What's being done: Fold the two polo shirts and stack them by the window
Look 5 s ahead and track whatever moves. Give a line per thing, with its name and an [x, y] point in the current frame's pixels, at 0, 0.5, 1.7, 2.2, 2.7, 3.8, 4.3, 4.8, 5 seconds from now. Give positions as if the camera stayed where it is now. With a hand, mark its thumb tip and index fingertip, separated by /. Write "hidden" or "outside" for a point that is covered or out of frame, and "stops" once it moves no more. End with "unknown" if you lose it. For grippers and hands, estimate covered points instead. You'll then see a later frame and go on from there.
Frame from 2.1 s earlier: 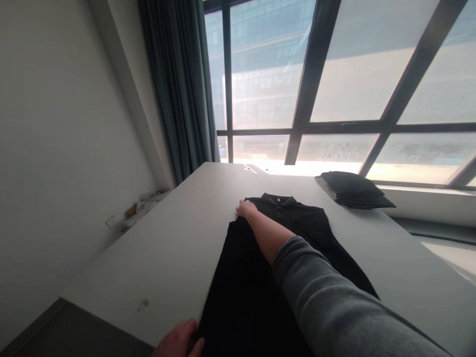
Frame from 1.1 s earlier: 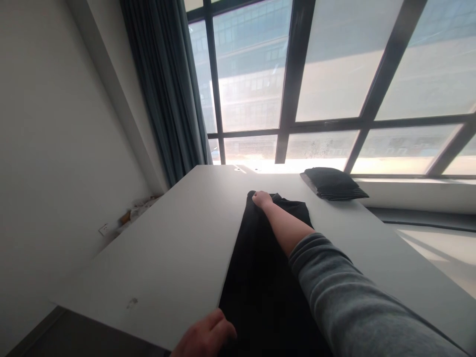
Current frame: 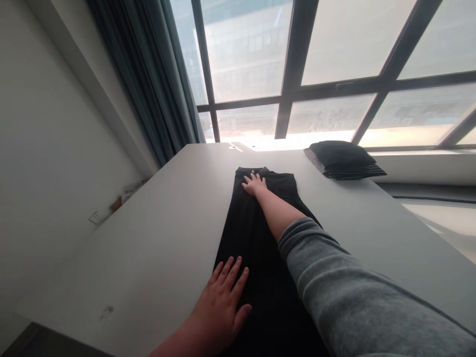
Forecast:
black polo shirt: [262, 243] [273, 245] [253, 234] [250, 231] [249, 242] [256, 263] [254, 238] stops
left hand: [245, 306]/[249, 269] [314, 354]/[323, 340] [256, 337]/[250, 338] [245, 347]/[250, 342] [195, 326]/[228, 314] [212, 295]/[219, 292] [227, 251]/[226, 238] [223, 255]/[225, 236] [242, 265]/[241, 244]

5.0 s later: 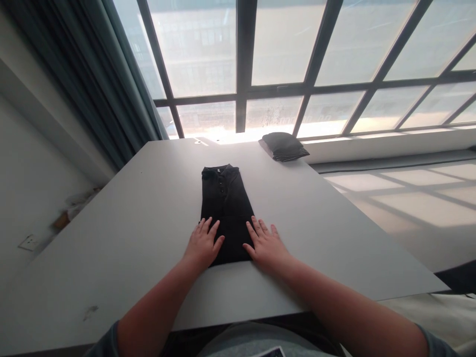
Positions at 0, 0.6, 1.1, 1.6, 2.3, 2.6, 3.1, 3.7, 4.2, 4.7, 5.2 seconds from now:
black polo shirt: [226, 212] [227, 213] [228, 220] [229, 215] [229, 222] [230, 226] [228, 218] [228, 220] [232, 217] [231, 213] [235, 218]
left hand: [219, 233]/[217, 218] [208, 203]/[207, 193] [212, 175]/[210, 169] [208, 175]/[202, 163] [211, 188]/[217, 184] [224, 197]/[222, 185] [215, 254]/[225, 232] [199, 244]/[210, 242] [198, 214]/[201, 216] [210, 201]/[209, 195] [228, 204]/[226, 198]
right hand: [243, 243]/[245, 223] [245, 206]/[244, 196] [231, 172]/[231, 169] [236, 169]/[238, 159] [239, 184]/[233, 180] [227, 194]/[229, 183] [239, 247]/[226, 226] [259, 233]/[252, 233] [264, 202]/[260, 209] [249, 195]/[250, 190] [240, 200]/[241, 196]

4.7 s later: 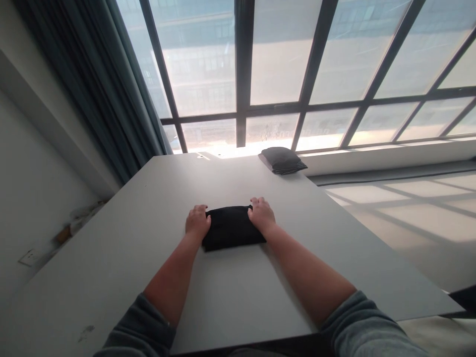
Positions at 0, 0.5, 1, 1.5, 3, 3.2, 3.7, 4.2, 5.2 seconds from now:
black polo shirt: [231, 227] [235, 232] [235, 246] [230, 235] [266, 198] [273, 174] [246, 115] [277, 153] [282, 155]
left hand: [211, 215]/[210, 209] [229, 218]/[227, 212] [230, 222]/[225, 220] [218, 210]/[218, 217] [216, 211]/[216, 218] [218, 214]/[219, 218] [223, 217]/[225, 220] [223, 216]/[224, 220] [222, 220]/[225, 220]
right hand: [249, 209]/[250, 204] [240, 214]/[241, 210] [238, 212]/[240, 214] [242, 223]/[234, 209] [260, 168]/[256, 161] [261, 138]/[260, 135] [261, 113]/[259, 99] [280, 160]/[284, 158] [264, 201]/[262, 196]

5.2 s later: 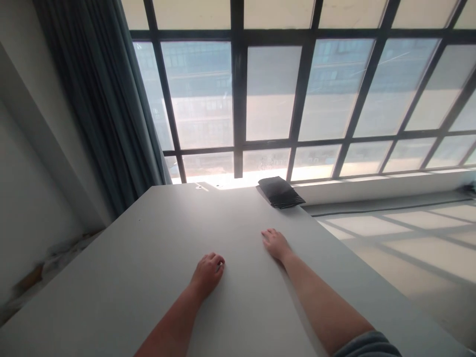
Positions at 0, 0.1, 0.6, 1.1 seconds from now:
left hand: [221, 265]/[224, 265] [221, 269]/[224, 266] [214, 287]/[218, 278] [218, 325]/[219, 295]
right hand: [265, 239]/[262, 232] [263, 245]/[260, 238] [261, 268]/[257, 258] [248, 313]/[244, 284]

